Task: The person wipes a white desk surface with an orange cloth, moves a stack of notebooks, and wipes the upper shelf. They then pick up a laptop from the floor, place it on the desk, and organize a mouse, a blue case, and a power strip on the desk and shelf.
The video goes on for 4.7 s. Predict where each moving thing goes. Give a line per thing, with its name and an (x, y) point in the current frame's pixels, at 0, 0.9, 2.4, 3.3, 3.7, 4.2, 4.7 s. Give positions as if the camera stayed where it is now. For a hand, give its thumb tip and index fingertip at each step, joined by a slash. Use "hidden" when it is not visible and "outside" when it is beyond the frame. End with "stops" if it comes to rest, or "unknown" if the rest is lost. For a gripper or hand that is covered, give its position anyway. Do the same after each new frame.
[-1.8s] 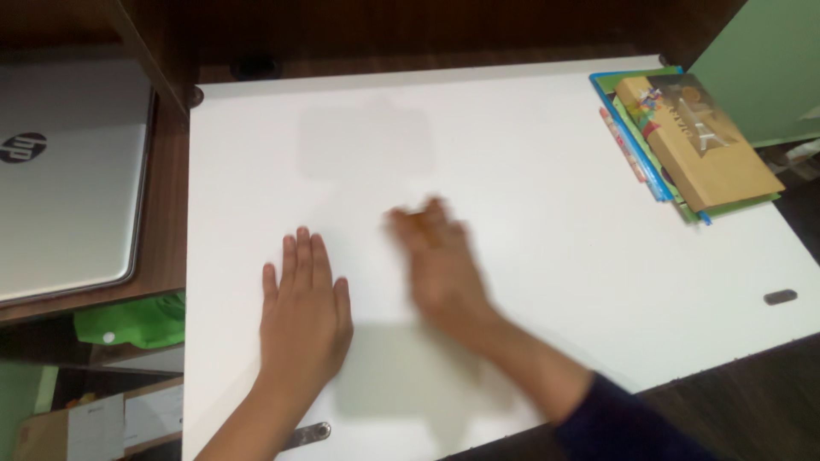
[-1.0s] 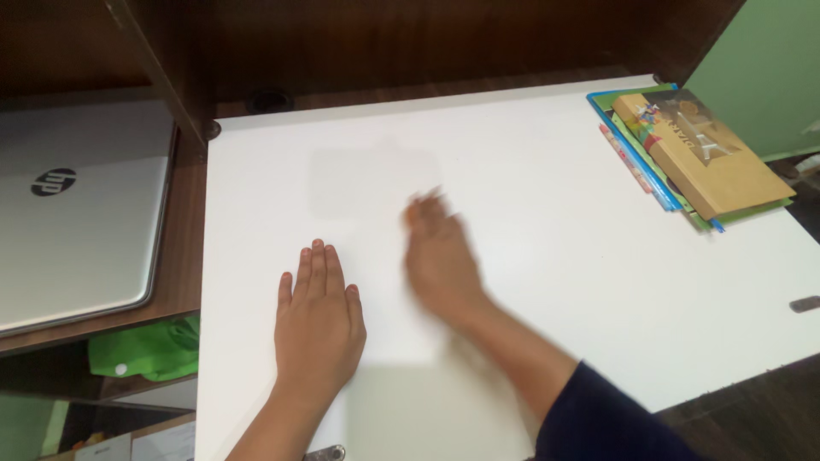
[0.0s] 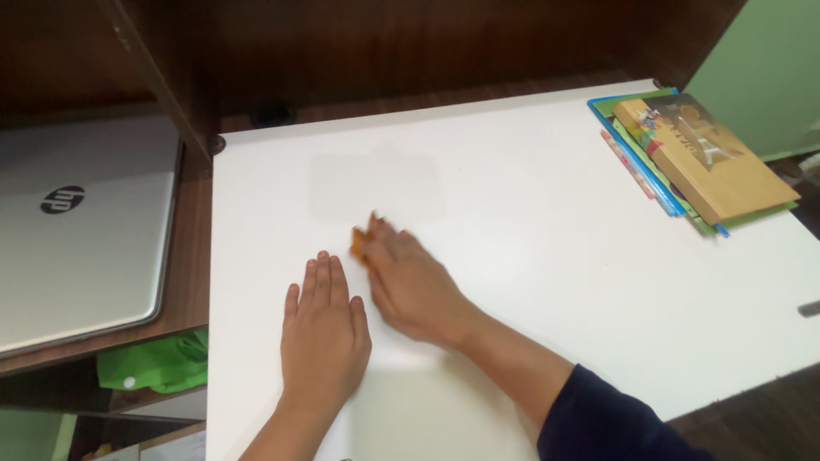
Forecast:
orange cloth: (369, 246) (315, 263) (279, 211) (306, 209) (414, 155) (426, 166) (482, 147)
left hand: (354, 301)/(331, 260) (311, 286)/(279, 252) (319, 290)/(278, 255) (328, 293)/(288, 261) (350, 290)/(310, 260) (409, 226)/(374, 205) (410, 224)/(377, 204)
right hand: (380, 266)/(369, 236) (337, 290)/(311, 255) (296, 228)/(273, 195) (322, 238)/(302, 198) (417, 173)/(416, 136) (436, 179)/(422, 150) (493, 156)/(487, 137)

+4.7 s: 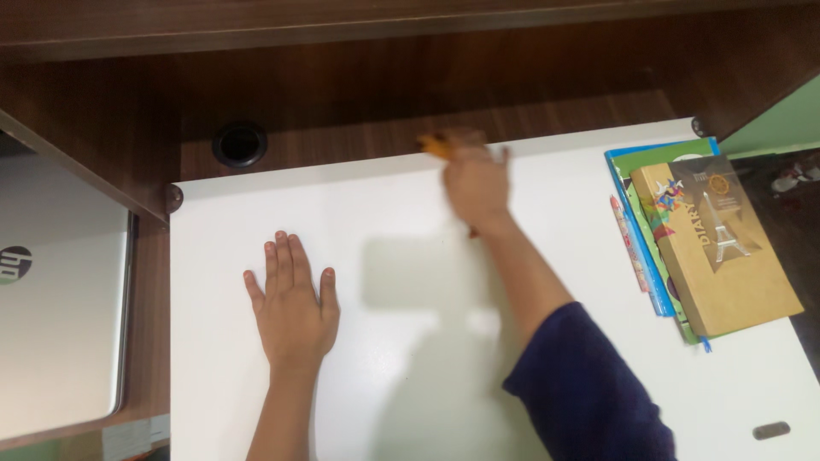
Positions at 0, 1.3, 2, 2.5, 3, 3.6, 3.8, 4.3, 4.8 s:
orange cloth: (446, 151) (75, 264) outside outside (595, 453) (555, 401) (583, 342) (381, 375) outside
left hand: (327, 271)/(290, 238) (53, 359)/(55, 296) outside outside outside/(561, 459) outside/(432, 428) outside/(372, 419) (350, 455)/(328, 406) outside/(321, 441)
right hand: (457, 168)/(455, 137) (103, 298)/(79, 262) outside outside outside/(603, 429) (549, 432)/(564, 390) (576, 363)/(589, 324) (385, 413)/(378, 358) outside/(371, 444)

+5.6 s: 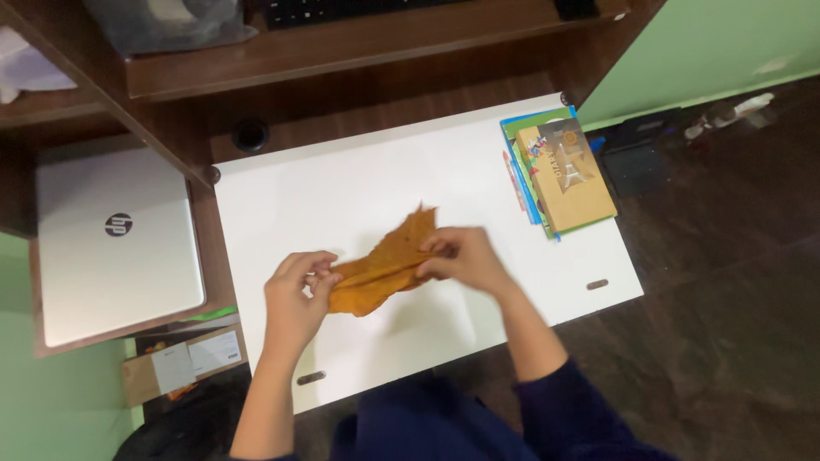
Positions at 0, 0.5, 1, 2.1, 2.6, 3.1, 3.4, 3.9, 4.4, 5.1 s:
orange cloth: (383, 270) (423, 243) (458, 207) (302, 174) (226, 240) (317, 356) (390, 323) (530, 285) (595, 260) (618, 252)
left hand: (335, 271)/(333, 255) (406, 274)/(392, 240) (442, 239)/(427, 207) (287, 243)/(259, 223) (223, 288)/(197, 276) (272, 285)/(254, 268) (362, 280)/(349, 255) (452, 293)/(447, 262) (514, 265)/(505, 235) (528, 195)/(511, 173)
right hand: (426, 262)/(425, 242) (430, 233)/(438, 210) (440, 215)/(457, 182) (283, 181)/(289, 145) (211, 271)/(193, 237) (314, 394)/(292, 375) (377, 356)/(363, 318) (526, 299)/(526, 264) (593, 262)/(608, 239) (581, 184)/(600, 177)

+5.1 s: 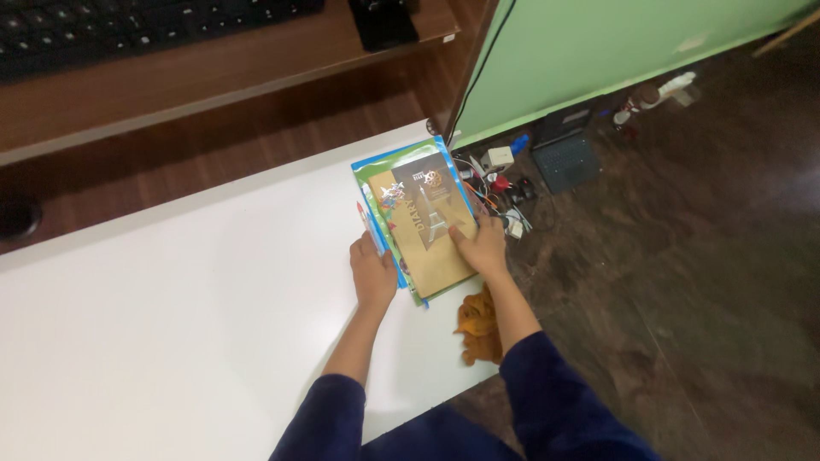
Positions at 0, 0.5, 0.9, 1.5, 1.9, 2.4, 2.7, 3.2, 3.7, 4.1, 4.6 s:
stack of notebooks with tan diary: (420, 220) (357, 236) (240, 287) (92, 349) (89, 347) (87, 338) (78, 342) (48, 350) (29, 362) stops
pink patterned pen: (368, 227) (312, 250) (178, 320) (28, 369) (46, 375) (44, 355) (42, 360) (4, 369) (117, 340) (148, 307) (110, 326)
light blue pen: (381, 243) (321, 259) (187, 323) (24, 400) (34, 400) (23, 384) (18, 389) outside (82, 368) (132, 349) (116, 338)
left hand: (388, 254)/(366, 230) (325, 275)/(314, 261) (200, 332)/(198, 326) (53, 390)/(57, 383) (67, 392)/(57, 387) (62, 373)/(58, 366) (59, 379)/(47, 376) (21, 390)/(4, 383) (141, 382)/(100, 341) (130, 362)/(89, 330) (126, 356)/(80, 331)
right hand: (453, 230)/(477, 216) (392, 251)/(415, 228) (277, 299)/(305, 272) (118, 361)/(156, 340) (142, 357)/(194, 312) (133, 359)/(167, 335) (121, 364)/(153, 319) (86, 374)/(121, 325) (133, 343)/(142, 347) (163, 322)/(178, 311) (117, 346)/(137, 330)

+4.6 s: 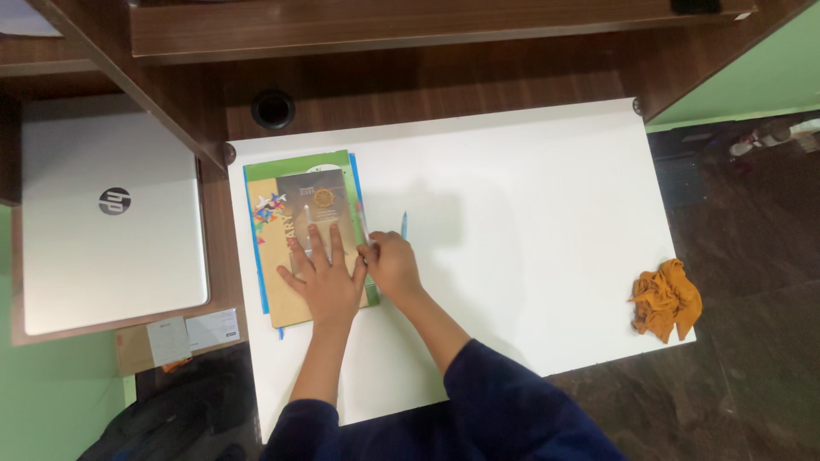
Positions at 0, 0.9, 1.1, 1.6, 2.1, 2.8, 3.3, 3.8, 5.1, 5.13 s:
light blue pen: (404, 237) (373, 240) (370, 242) (370, 239) (370, 232) stops
left hand: (361, 257)/(334, 226) (364, 262)/(331, 228) (364, 261)/(332, 227) (358, 260)/(332, 228) (272, 253)/(241, 245) (274, 259)/(255, 241) (274, 265)/(259, 253) (274, 268)/(261, 255) (285, 268)/(260, 251) (285, 268)/(260, 251)
right hand: (362, 246)/(371, 238) (367, 226)/(373, 219) (360, 217)/(368, 206) (371, 225)/(371, 221) (369, 240)/(372, 229) (369, 240)/(363, 229) (360, 241)/(353, 229) (361, 240)/(360, 228) (374, 234)/(377, 238) (373, 234)/(377, 238)

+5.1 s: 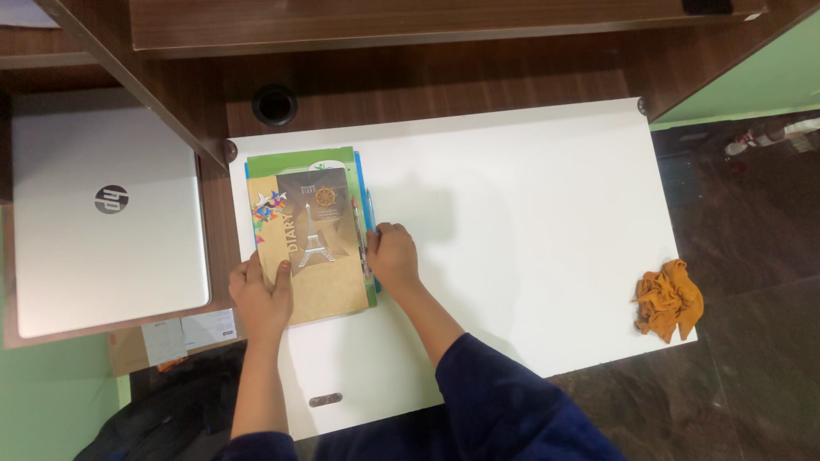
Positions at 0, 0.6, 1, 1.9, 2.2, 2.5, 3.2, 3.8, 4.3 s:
orange cloth: (668, 301) (668, 301) (668, 301) (668, 301) (686, 283) (608, 268) (477, 215) (608, 135) (640, 210)
left hand: (285, 266)/(260, 249) (287, 267)/(259, 252) (284, 270)/(263, 254) (447, 315)/(436, 279) (477, 291)/(463, 257) (479, 254)/(461, 230) (451, 249)/(429, 229) (459, 245)/(436, 227) (453, 252)/(435, 232)
right hand: (374, 233)/(378, 236) (372, 236)/(373, 235) (369, 237)/(372, 233) (504, 246)/(520, 227) (633, 273)/(656, 262) (555, 293)/(557, 275) (444, 258)/(423, 228) (560, 129)/(578, 103) (595, 204)/(598, 182)

